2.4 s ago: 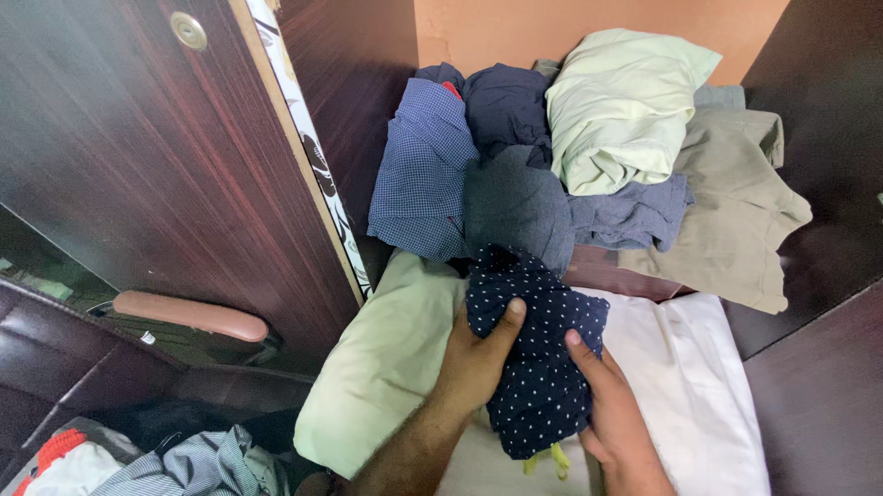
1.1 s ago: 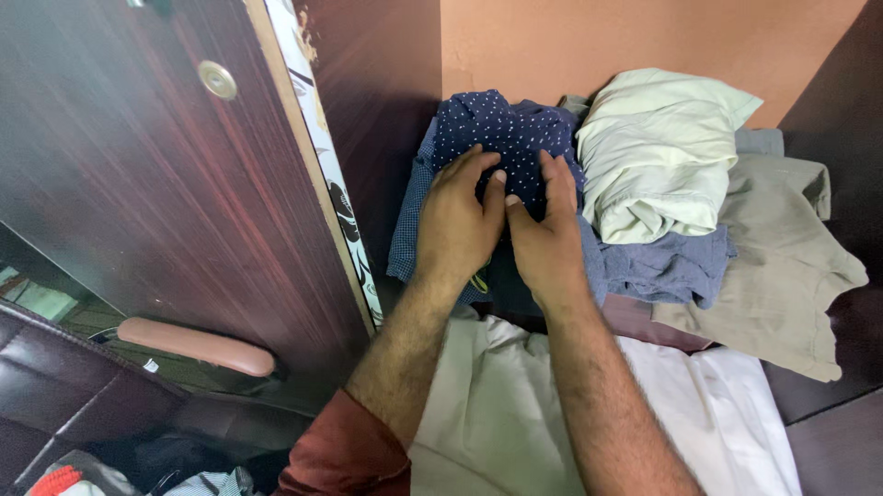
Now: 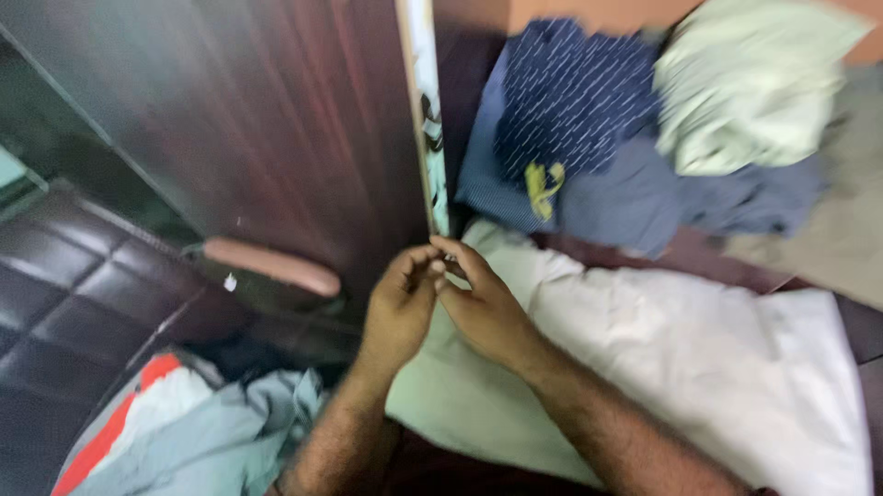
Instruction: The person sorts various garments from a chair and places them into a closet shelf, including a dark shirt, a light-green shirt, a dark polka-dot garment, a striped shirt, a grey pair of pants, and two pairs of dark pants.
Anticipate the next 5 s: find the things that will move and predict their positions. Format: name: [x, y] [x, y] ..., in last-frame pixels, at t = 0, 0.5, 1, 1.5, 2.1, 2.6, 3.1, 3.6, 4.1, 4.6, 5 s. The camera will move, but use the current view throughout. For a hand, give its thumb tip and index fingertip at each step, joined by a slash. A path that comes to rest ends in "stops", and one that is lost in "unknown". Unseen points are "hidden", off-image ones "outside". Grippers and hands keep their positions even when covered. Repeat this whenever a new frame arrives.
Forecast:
striped garment with red waistband: [193, 434] [193, 434] [193, 434] [144, 473] [131, 461] [120, 438] [339, 294] [623, 314] [625, 351] [675, 292] [667, 328]
left hand: [431, 267]/[434, 251] [305, 317]/[297, 294] [164, 415]/[131, 411] [93, 468]/outside [8, 448]/[29, 428] [203, 315]/[232, 290] [494, 288]/[484, 235] [579, 326]/[626, 301] [578, 296]/[573, 246] [555, 139]/[543, 91] [536, 263]/[510, 240]
right hand: [441, 283]/[435, 240] [272, 323]/[273, 293] [196, 421]/[201, 389] [167, 435]/[170, 388] [201, 405]/[198, 390] [233, 259]/[216, 309] [472, 224]/[419, 151] [818, 225]/[749, 180] outside/[849, 238] outside outside

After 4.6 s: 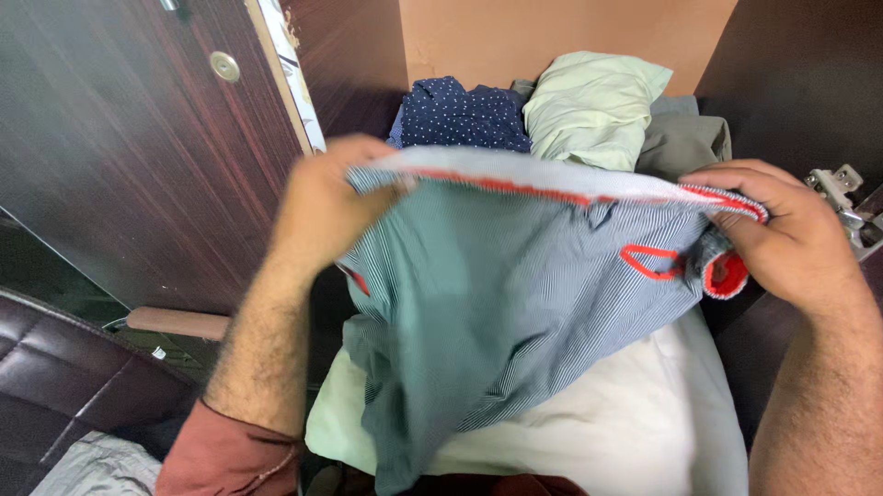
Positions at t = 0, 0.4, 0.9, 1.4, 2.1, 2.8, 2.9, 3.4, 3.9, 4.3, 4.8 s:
striped garment with red waistband: [517, 289] [524, 318] [527, 337] [539, 344] [517, 349] [530, 348] [514, 355] [540, 323] [541, 327] [525, 283] [528, 314]
left hand: [417, 197]/[406, 168] [427, 284]/[412, 271] [393, 287]/[379, 282] [404, 275]/[409, 271] [550, 297]/[527, 253] [519, 262]/[541, 266] [519, 261]/[542, 269] [505, 268]/[521, 253] [530, 295]/[523, 275] [536, 301]/[513, 274] [481, 291]/[495, 278]
right hand: [720, 224]/[688, 185] [742, 208]/[730, 180] [747, 242]/[734, 189] [707, 302]/[674, 303] [554, 273]/[531, 256] [592, 280]/[586, 226] [560, 322]/[535, 267] [586, 285]/[582, 250] [571, 301]/[561, 264] [553, 325]/[556, 260] [562, 316]/[575, 264]

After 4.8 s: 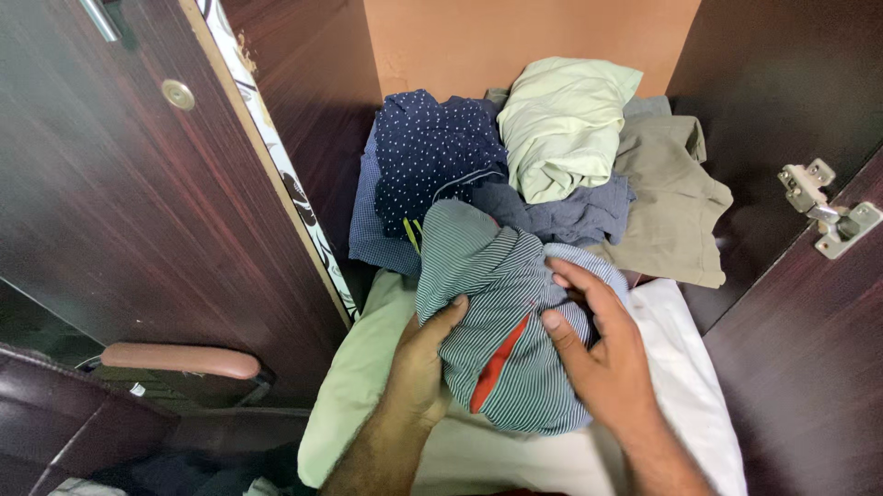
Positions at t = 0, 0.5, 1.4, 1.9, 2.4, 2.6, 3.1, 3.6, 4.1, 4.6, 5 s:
striped garment with red waistband: [508, 320] [494, 324] [487, 324] [629, 246] [702, 143] [701, 149] [693, 142] [689, 158] stops
grey pants: [90, 489] [90, 489] [90, 489] [90, 489] [90, 489] [90, 489] [90, 489] [90, 489] [90, 489] [90, 489] outside
left hand: [459, 298]/[474, 284] [453, 296]/[490, 303] [490, 328]/[490, 299] [629, 218]/[643, 211] [755, 159]/[696, 139] [746, 168]/[694, 142] [691, 205]/[651, 176] [392, 306]/[380, 266] [188, 454]/[183, 427] outside outside
right hand: [542, 320]/[552, 266] [585, 328]/[559, 269] [537, 380]/[562, 287] [685, 298]/[750, 215] [741, 170]/[767, 133] [734, 179]/[762, 142] [703, 183]/[760, 141] [391, 315]/[378, 267] [186, 458]/[175, 433] outside outside

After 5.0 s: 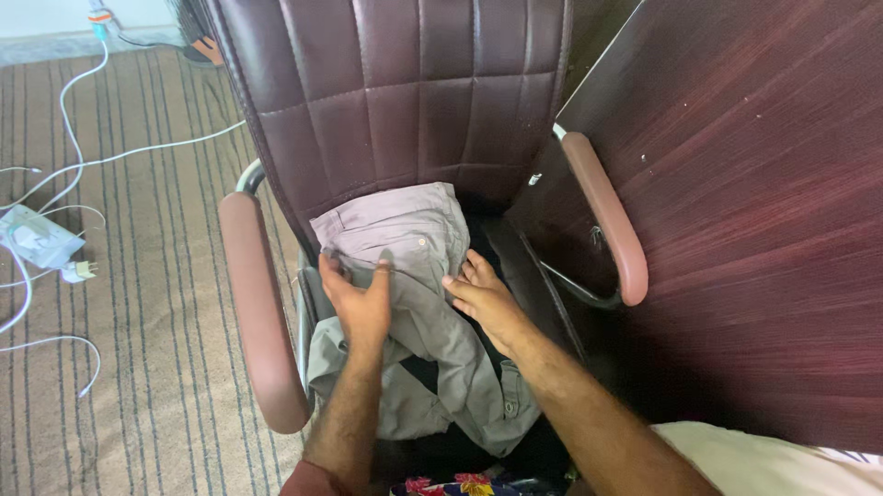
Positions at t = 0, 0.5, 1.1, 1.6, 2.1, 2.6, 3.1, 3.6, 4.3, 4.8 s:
grey pants: [410, 289] [505, 307] hidden hidden hidden hidden outside outside outside outside
left hand: [385, 260]/[319, 251] [455, 271]/[436, 217] unknown
right hand: [449, 277]/[470, 252] [524, 317]/[517, 280] outside unknown

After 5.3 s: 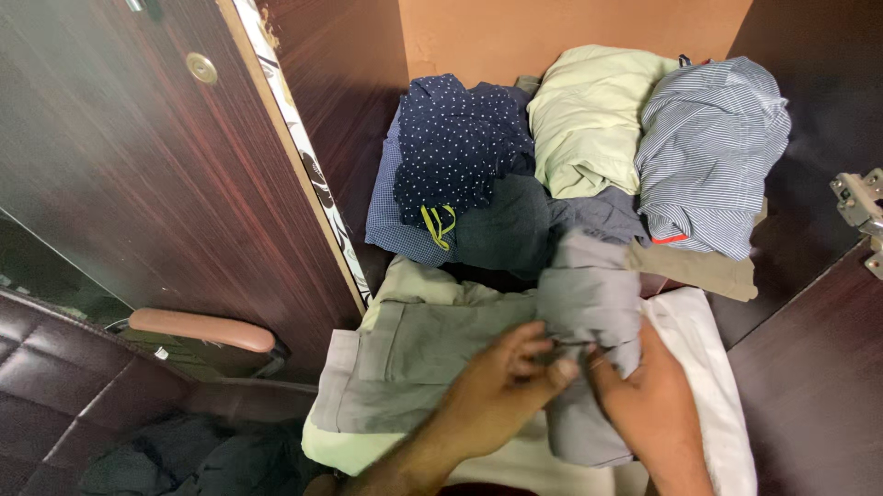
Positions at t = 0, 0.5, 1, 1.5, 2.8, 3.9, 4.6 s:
grey pants: [573, 338] [516, 358] [546, 368] [554, 340] [544, 343] [454, 36] [448, 98]
left hand: [568, 367]/[538, 325] [513, 334]/[513, 315] [535, 333]/[538, 323] [543, 353]/[518, 315] [486, 322]/[507, 308] [414, 14]/outside [432, 99]/[400, 86]
right hand: [602, 354]/[616, 316] [599, 357]/[590, 299] [589, 342]/[575, 319] [560, 341]/[595, 297] [621, 330]/[560, 323] outside/[463, 3] [469, 89]/[468, 97]

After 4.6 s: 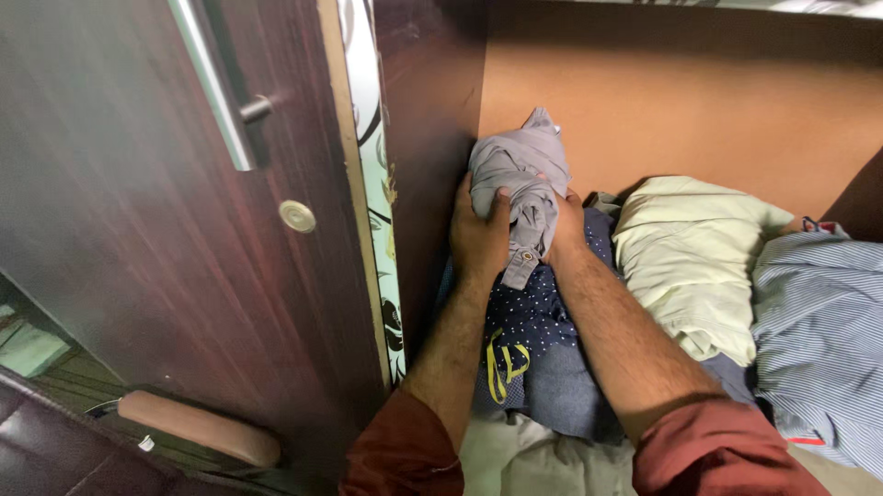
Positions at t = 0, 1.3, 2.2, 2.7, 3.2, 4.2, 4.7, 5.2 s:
grey pants: [521, 186] hidden hidden hidden [534, 168] stops
black pants: outside outside outside [219, 494] [482, 370] outside outside outside
left hand: [505, 191]/[469, 171] outside outside outside outside outside outside outside
right hand: [544, 174]/[540, 180] outside outside outside [463, 494]/[432, 454] outside outside outside

